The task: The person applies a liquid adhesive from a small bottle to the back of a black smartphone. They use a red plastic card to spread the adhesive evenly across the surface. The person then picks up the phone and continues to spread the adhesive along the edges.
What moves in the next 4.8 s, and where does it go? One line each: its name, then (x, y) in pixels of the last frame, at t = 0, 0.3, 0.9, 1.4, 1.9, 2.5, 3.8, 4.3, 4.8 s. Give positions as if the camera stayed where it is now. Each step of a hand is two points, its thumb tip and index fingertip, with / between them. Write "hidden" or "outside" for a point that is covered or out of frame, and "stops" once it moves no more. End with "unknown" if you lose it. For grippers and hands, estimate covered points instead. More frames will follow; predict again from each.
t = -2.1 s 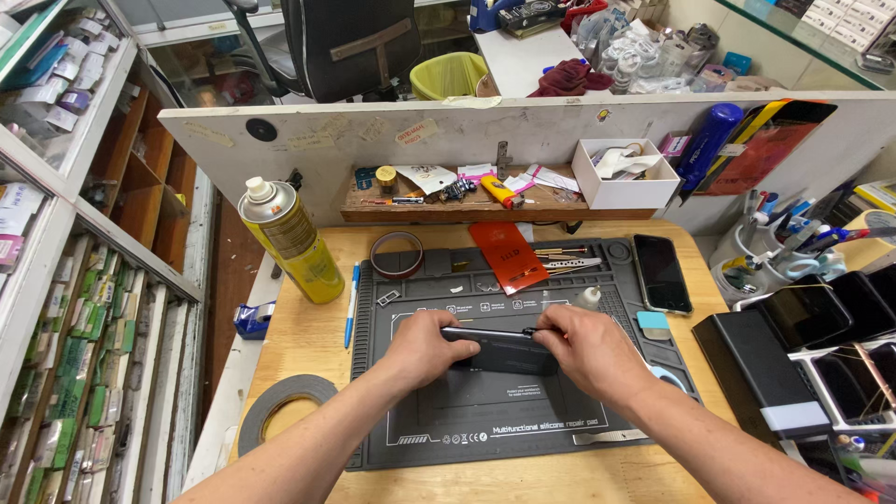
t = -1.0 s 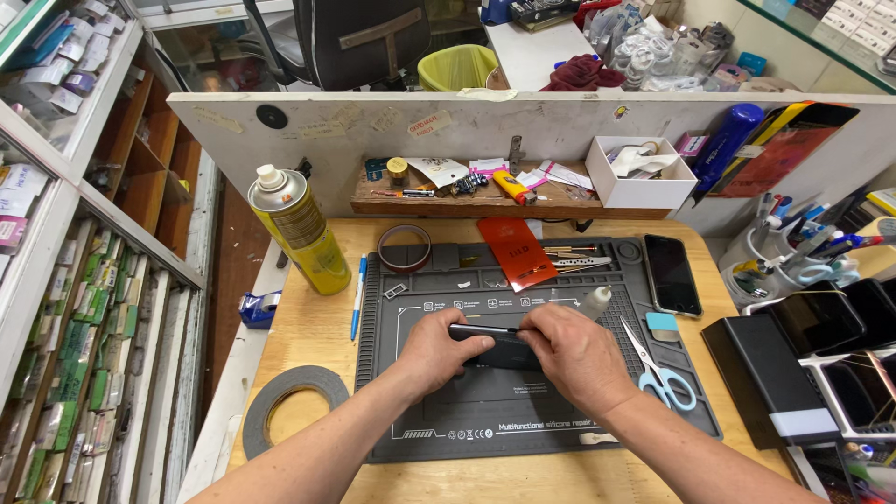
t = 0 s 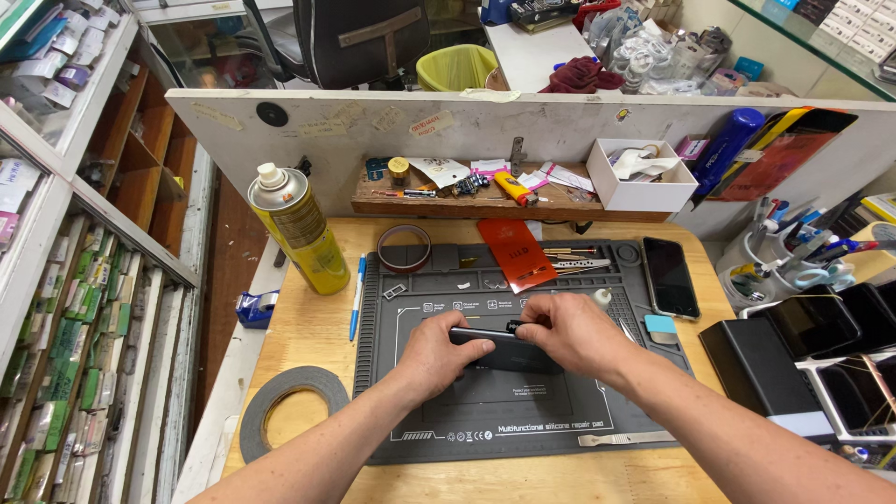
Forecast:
small translucent squeeze bottle: (599, 298) (599, 298) (599, 298) (599, 298) (586, 303) (565, 333) (592, 304) (584, 304) (584, 304)
small black pry tool: (518, 326) (515, 327) (514, 327) (520, 315) (518, 314) (519, 309) (518, 310) (519, 306) (519, 318)
left hand: (490, 346)/(469, 346) (490, 347)/(469, 346) (488, 346)/(469, 345) (492, 336)/(479, 331) (486, 336)/(471, 334) (489, 333)/(477, 326) (491, 332)/(475, 324) (493, 329)/(474, 325) (492, 330)/(474, 332)
right hand: (519, 333)/(528, 327) (519, 334)/(529, 331) (514, 331)/(526, 334) (613, 311)/(625, 286) (571, 315)/(584, 295) (560, 351)/(562, 318) (580, 316)/(595, 293) (603, 308)/(621, 267) (556, 312)/(555, 273)

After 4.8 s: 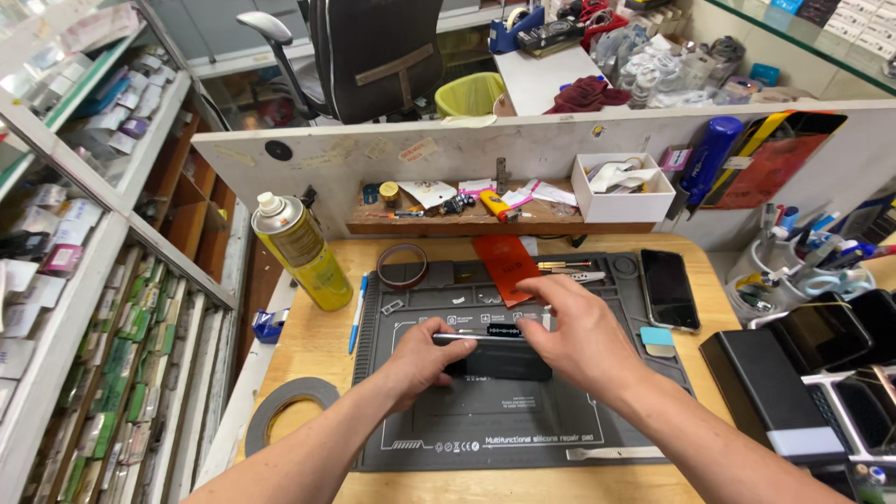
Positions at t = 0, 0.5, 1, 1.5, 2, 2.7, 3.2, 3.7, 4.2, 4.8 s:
small black pry tool: (504, 330) (496, 341) (497, 340) (513, 323) (467, 338) (466, 337) (465, 337) (466, 338) (470, 336) (488, 338)
right hand: (523, 323)/(524, 285) (502, 348)/(511, 342) (500, 345)/(510, 342) (513, 328)/(519, 329) (472, 342)/(480, 337) (472, 342)/(479, 338) (472, 342)/(481, 338) (474, 342)/(479, 338) (473, 341)/(483, 336) (493, 344)/(501, 337)

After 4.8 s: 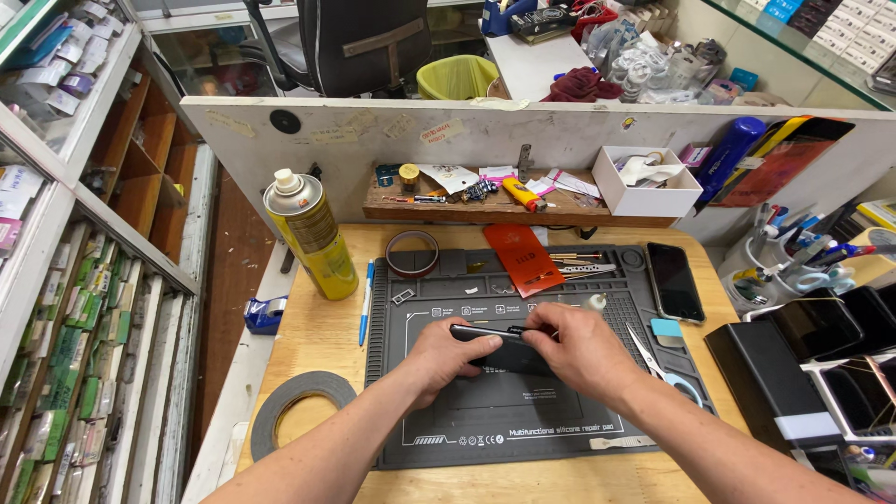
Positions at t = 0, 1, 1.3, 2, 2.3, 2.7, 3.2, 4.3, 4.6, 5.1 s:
small black pry tool: (521, 330) (510, 330) (500, 329) (522, 334) (519, 335) (518, 334) (512, 329) (511, 326) (518, 323) hidden
right hand: (527, 336)/(533, 329) (516, 338)/(523, 334) (508, 334)/(515, 329) (528, 342)/(532, 335) (525, 342)/(529, 335) (524, 339)/(528, 335) (517, 335)/(524, 330) (517, 334)/(527, 330) (534, 318)/(547, 296) (612, 332)/(611, 322)

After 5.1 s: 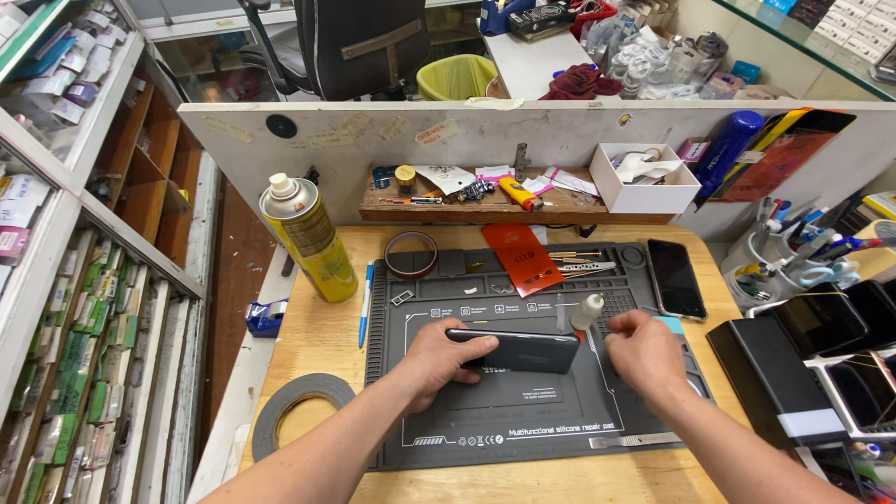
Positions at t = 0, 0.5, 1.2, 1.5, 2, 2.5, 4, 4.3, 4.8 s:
small black pry tool: hidden hidden (546, 340) (547, 343) (541, 342) (540, 334) (534, 338) (527, 332) (525, 333)
left hand: (491, 341)/(482, 344) (476, 342)/(466, 346) (484, 329)/(470, 342) stops
right hand: (610, 330)/(610, 320) (562, 355)/(563, 341) (550, 349)/(551, 338) (547, 353)/(551, 342) (545, 349)/(550, 343) (543, 343)/(548, 335) (537, 345)/(545, 339) (531, 341)/(540, 339) (529, 340)/(537, 336)

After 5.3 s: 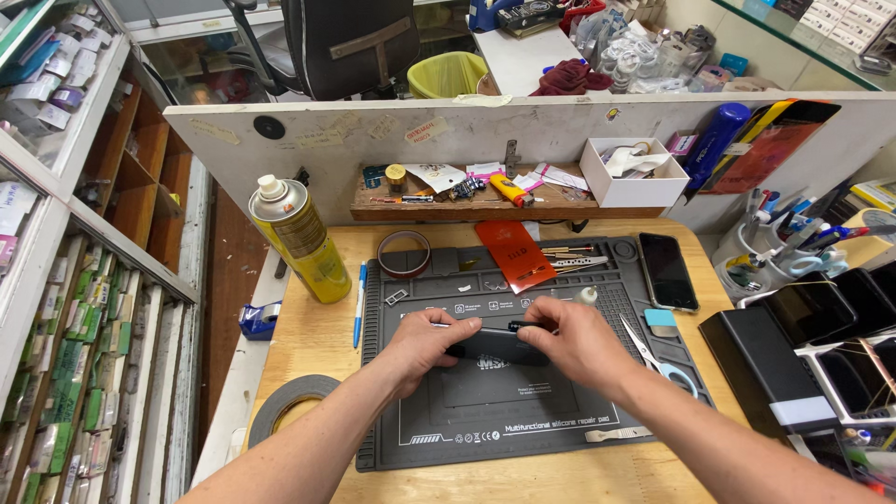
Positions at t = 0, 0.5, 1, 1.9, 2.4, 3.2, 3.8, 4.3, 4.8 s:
small translucent squeeze bottle: (587, 297) (587, 297) (584, 317) (561, 327) (566, 330) (604, 310) (597, 287) stops
small black pry tool: (521, 326) (525, 324) (523, 310) stops
left hand: (478, 322)/(463, 338) (477, 319)/(461, 331) (478, 307)/(456, 314) stops
right hand: (521, 335)/(531, 330) (583, 321)/(606, 285) (569, 332)/(570, 299) (558, 346)/(555, 314) (559, 345)/(560, 317) (591, 322)/(607, 304) (595, 297)/(612, 263) (555, 325)/(557, 284) (555, 306)/(556, 304)

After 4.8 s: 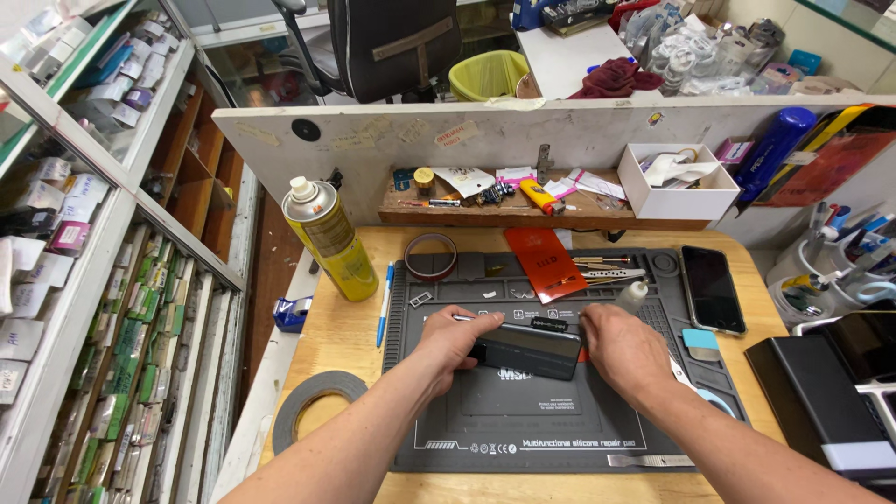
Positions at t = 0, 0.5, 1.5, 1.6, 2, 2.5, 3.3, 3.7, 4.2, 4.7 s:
left hand: (502, 317)/(480, 323) (503, 318)/(488, 323) (543, 347)/(537, 317) (551, 344)/(546, 320) (546, 333)/(539, 334) (544, 330)/(535, 334) (542, 331)/(537, 331) stops
right hand: (585, 319)/(587, 316) (606, 342)/(617, 346) (588, 336)/(587, 336) (583, 340)/(584, 336) (570, 349)/(575, 344) (562, 347)/(566, 340) (558, 345)/(561, 342) (557, 343)/(562, 341) (554, 341)/(555, 336) (550, 339)/(555, 336)

